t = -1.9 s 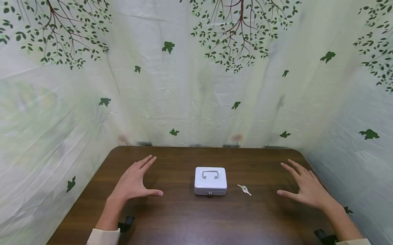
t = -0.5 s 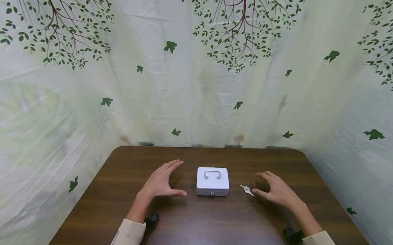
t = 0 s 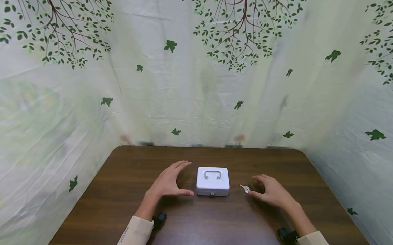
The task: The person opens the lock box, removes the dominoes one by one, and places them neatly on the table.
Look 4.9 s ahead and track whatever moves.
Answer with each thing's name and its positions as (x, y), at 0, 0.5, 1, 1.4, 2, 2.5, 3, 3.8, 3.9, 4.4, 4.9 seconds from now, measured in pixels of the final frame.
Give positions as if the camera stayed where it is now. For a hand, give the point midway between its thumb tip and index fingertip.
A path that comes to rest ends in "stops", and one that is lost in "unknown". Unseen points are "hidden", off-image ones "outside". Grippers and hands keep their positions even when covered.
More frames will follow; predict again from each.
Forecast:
small silver keys on a ring: (247, 189) (247, 189) (246, 189) (246, 189) (246, 188) (246, 188) (244, 187) (242, 185) (242, 185) (242, 182) (238, 181)
left hand: (187, 177) (193, 180) (197, 183) (198, 182) (198, 182) (199, 181) (199, 181) (198, 179) stops
right hand: (244, 185) (240, 189) (240, 190) (241, 191) (240, 191) (240, 191) (237, 189) (237, 187) (236, 187) (236, 183) (233, 183)

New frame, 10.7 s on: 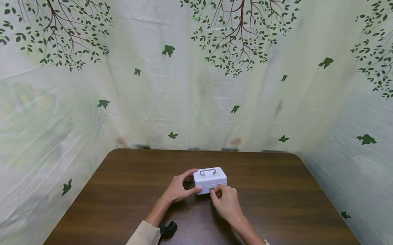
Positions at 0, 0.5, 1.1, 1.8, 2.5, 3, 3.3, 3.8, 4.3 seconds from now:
small silver keys on a ring: (213, 190) (213, 190) (212, 194) (211, 197) stops

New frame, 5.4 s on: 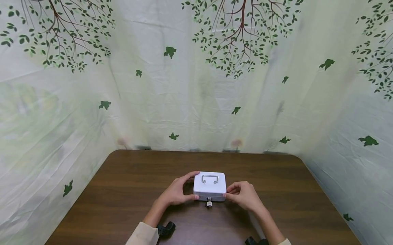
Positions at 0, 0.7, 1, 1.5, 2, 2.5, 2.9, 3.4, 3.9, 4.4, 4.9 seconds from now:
right hand: (219, 195) (219, 195) (219, 196) (219, 198) (221, 198) (225, 196) (220, 190) (218, 187) (217, 186) (218, 185) (218, 181)

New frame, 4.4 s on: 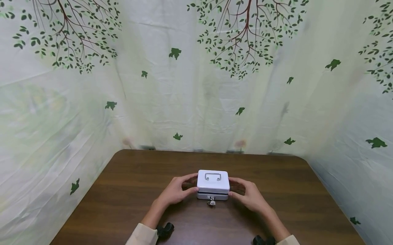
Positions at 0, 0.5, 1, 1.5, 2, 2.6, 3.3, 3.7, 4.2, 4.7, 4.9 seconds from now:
left hand: (193, 181) (194, 178) (194, 177) (194, 174) (194, 170) (194, 168) (194, 165) (194, 164) (194, 166) (193, 174) (194, 178)
right hand: (222, 185) (222, 182) (223, 180) (223, 177) (223, 173) (223, 172) (223, 168) (223, 167) (222, 167) (224, 170) (223, 172)

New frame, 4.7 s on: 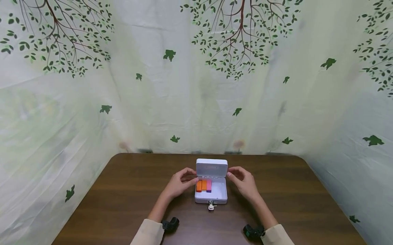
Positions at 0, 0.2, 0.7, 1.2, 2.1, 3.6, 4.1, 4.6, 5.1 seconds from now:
pink domino: (209, 184) (209, 184) (209, 184) (209, 184) (209, 184) (209, 187) (209, 187) (212, 185) (217, 184)
left hand: (191, 177) (192, 180) (192, 186) stops
right hand: (222, 172) (221, 174) (215, 178) (210, 180) (205, 185) (203, 191) (202, 188) (205, 185) (210, 184)

